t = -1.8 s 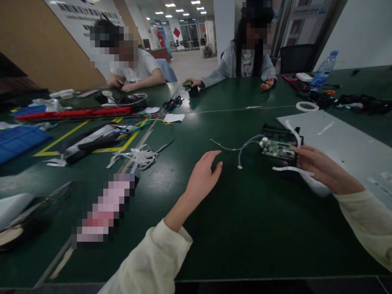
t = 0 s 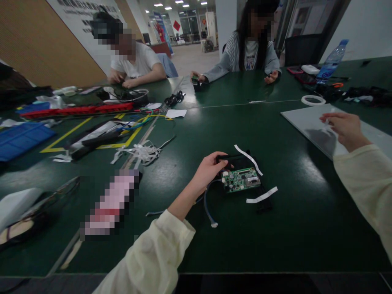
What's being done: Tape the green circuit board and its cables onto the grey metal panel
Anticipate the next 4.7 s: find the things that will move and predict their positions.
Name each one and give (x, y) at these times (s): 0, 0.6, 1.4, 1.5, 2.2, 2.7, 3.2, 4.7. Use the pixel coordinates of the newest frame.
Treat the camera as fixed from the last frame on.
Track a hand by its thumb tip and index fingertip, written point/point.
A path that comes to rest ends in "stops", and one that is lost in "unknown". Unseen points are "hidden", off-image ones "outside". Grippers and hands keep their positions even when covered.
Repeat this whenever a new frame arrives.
green circuit board in black bracket with cables: (241, 178) (241, 180) (237, 183) (237, 184) (240, 182) (241, 180) (240, 176) (230, 170)
grey metal panel: (346, 143) (346, 143) (346, 143) (346, 143) (346, 143) (346, 143) (346, 143) (338, 149)
white tape strip: (249, 159) (249, 159) (249, 159) (249, 159) (249, 159) (249, 159) (249, 159) (245, 148)
white tape strip: hidden (213, 154) (198, 164) (200, 168) (204, 172) (208, 169) (205, 165) (196, 159)
left hand: (229, 162)/(230, 157) (229, 164)/(230, 158) (227, 164)/(226, 172) (228, 164)/(228, 171) (226, 165)/(230, 171) (228, 162)/(230, 158) (225, 158)/(227, 152) (218, 154)/(220, 147)

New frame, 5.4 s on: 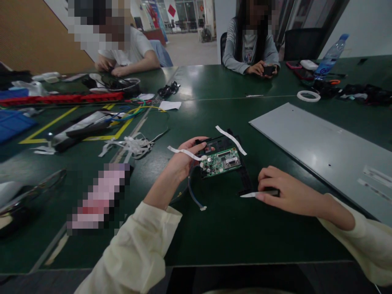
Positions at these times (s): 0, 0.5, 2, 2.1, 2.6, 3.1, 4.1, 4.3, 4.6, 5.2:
green circuit board in black bracket with cables: (220, 161) (220, 160) (196, 148) (196, 148) (220, 161) (234, 165) stops
grey metal panel: (328, 149) (328, 149) (245, 179) (243, 180) stops
white tape strip: (232, 139) (231, 138) (209, 123) (210, 124) (233, 140) (245, 148) (249, 150) stops
white tape strip: (250, 194) (268, 162) hidden hidden (283, 125) (285, 128) (284, 130) (284, 129) (288, 126) (281, 133)
white tape strip: (184, 152) (184, 151) (157, 144) (159, 143) (189, 151) (211, 157) (207, 179) (207, 179) (208, 178) (220, 143)
left hand: (207, 146)/(208, 138) (206, 145)/(207, 137) (182, 132)/(183, 125) (183, 134)/(184, 127) (210, 145)/(211, 138) (224, 147)/(224, 144) (225, 184)/(230, 144) (226, 184)/(230, 145) (233, 177)/(233, 140) (237, 135)/(237, 135)
right hand: (258, 199)/(260, 200) (281, 163)/(277, 177) (226, 201)/(219, 184) (224, 206)/(213, 189) (278, 153)/(271, 137) (279, 150)/(278, 134) (280, 151)/(277, 136) (279, 152)/(278, 136) (279, 152)/(277, 132) (274, 159)/(269, 139)

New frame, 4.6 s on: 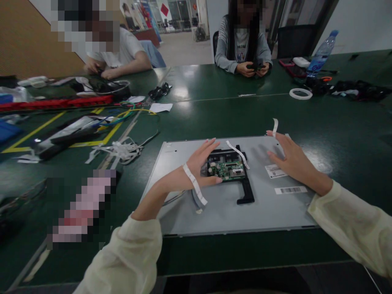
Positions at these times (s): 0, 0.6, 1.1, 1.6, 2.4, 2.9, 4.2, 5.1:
white tape strip: (275, 128) (267, 135) (260, 142) (263, 139) (270, 136) (261, 141) (262, 146) (260, 151)
white tape strip: (195, 185) (209, 147) (224, 148) (222, 141) (224, 146) (222, 148) (221, 174) (221, 174)
left hand: (222, 182)/(222, 144) (226, 138)/(226, 137) (228, 144)/(226, 144) (236, 135)/(234, 137) (234, 140)/(231, 142) (227, 141)/(226, 143) (229, 144)/(232, 144) (226, 134)/(229, 135)
right hand: (270, 153)/(267, 133) (264, 162)/(260, 140) (261, 167)/(252, 146) (261, 166)/(254, 142) (255, 164)/(258, 140) (253, 167)/(251, 144) (259, 166)/(254, 150) (262, 167)/(251, 157)

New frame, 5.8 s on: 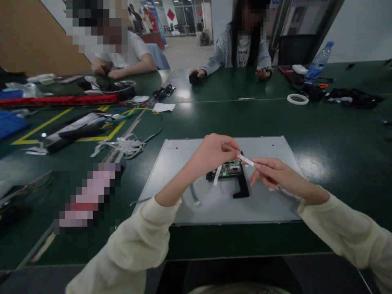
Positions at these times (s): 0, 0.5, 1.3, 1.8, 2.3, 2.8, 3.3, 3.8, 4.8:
white tape strip: (246, 160) (210, 162) (235, 179) (238, 175) (240, 178) (238, 179) (239, 186) stops
white tape strip: (217, 175) (217, 173) (224, 165) (223, 170) (226, 171) (229, 167) (228, 168) (231, 167) (203, 178)
left hand: (239, 154)/(241, 153) (209, 152)/(209, 156) (225, 185)/(229, 182) (226, 188)/(228, 189) (229, 190)/(233, 190) (220, 184)/(223, 182) (219, 170)/(211, 173) (222, 172)/(223, 174) (199, 171)/(196, 174)
right hand: (254, 166)/(244, 166) (230, 164)/(232, 169) (252, 178)/(250, 171) (253, 177)/(253, 172) (255, 181)/(254, 171) (267, 178)/(261, 171) (263, 177)/(258, 171) (262, 176)/(257, 170) (213, 190)/(211, 192)

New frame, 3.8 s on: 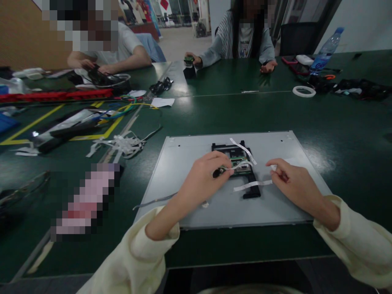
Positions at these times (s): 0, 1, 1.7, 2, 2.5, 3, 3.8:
green circuit board in black bracket with cables: (233, 164) (233, 164) (233, 164) (233, 164) (233, 164) (233, 164) (242, 153)
grey metal panel: (235, 176) (235, 176) (235, 176) (235, 176) (235, 176) (244, 180) (256, 169)
white tape strip: (244, 149) (244, 149) (244, 149) (244, 149) (244, 149) (244, 149) (256, 143)
white tape strip: (252, 185) (252, 185) (252, 185) (252, 185) (252, 185) (252, 185) (264, 174)
white tape strip: (240, 165) (211, 177) (205, 171) (205, 172) (205, 172) (205, 172) (216, 152)
left hand: (231, 170)/(232, 173) (206, 170)/(203, 173) (203, 161)/(200, 164) (203, 159)/(198, 158) (194, 152)/(188, 153) (200, 154)/(195, 156) (189, 147)/(186, 149)
right hand: (273, 173)/(267, 167) (224, 190)/(221, 193) (210, 188)/(209, 187) (210, 201)/(202, 191) (211, 226)/(203, 211) (214, 234)/(199, 218) (215, 196)/(205, 180)

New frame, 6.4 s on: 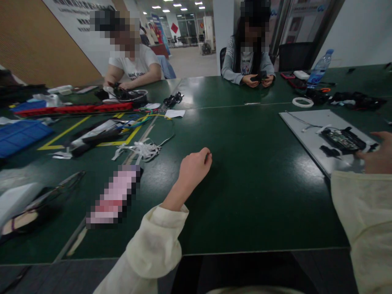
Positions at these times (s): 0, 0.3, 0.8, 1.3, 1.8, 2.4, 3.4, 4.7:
green circuit board in black bracket with cables: (342, 140) (340, 133) (337, 124) (335, 117) (258, 146) (234, 172) (231, 173) (230, 172)
white tape strip: hidden hidden hidden (363, 109) (275, 132) (245, 152) (242, 160) (242, 160)
white tape strip: (345, 162) hidden hidden hidden (270, 170) (253, 196) (250, 191) (250, 191)
white tape strip: (309, 127) (305, 122) (298, 113) (293, 107) (283, 120) (267, 141) (253, 134) (199, 173)
left hand: (211, 157)/(209, 156) (210, 156)/(209, 156) (211, 157)/(210, 159) (212, 158)/(211, 161) (207, 148)/(208, 148) (221, 159)/(222, 150) (217, 160)/(217, 155) (229, 181)/(224, 149)

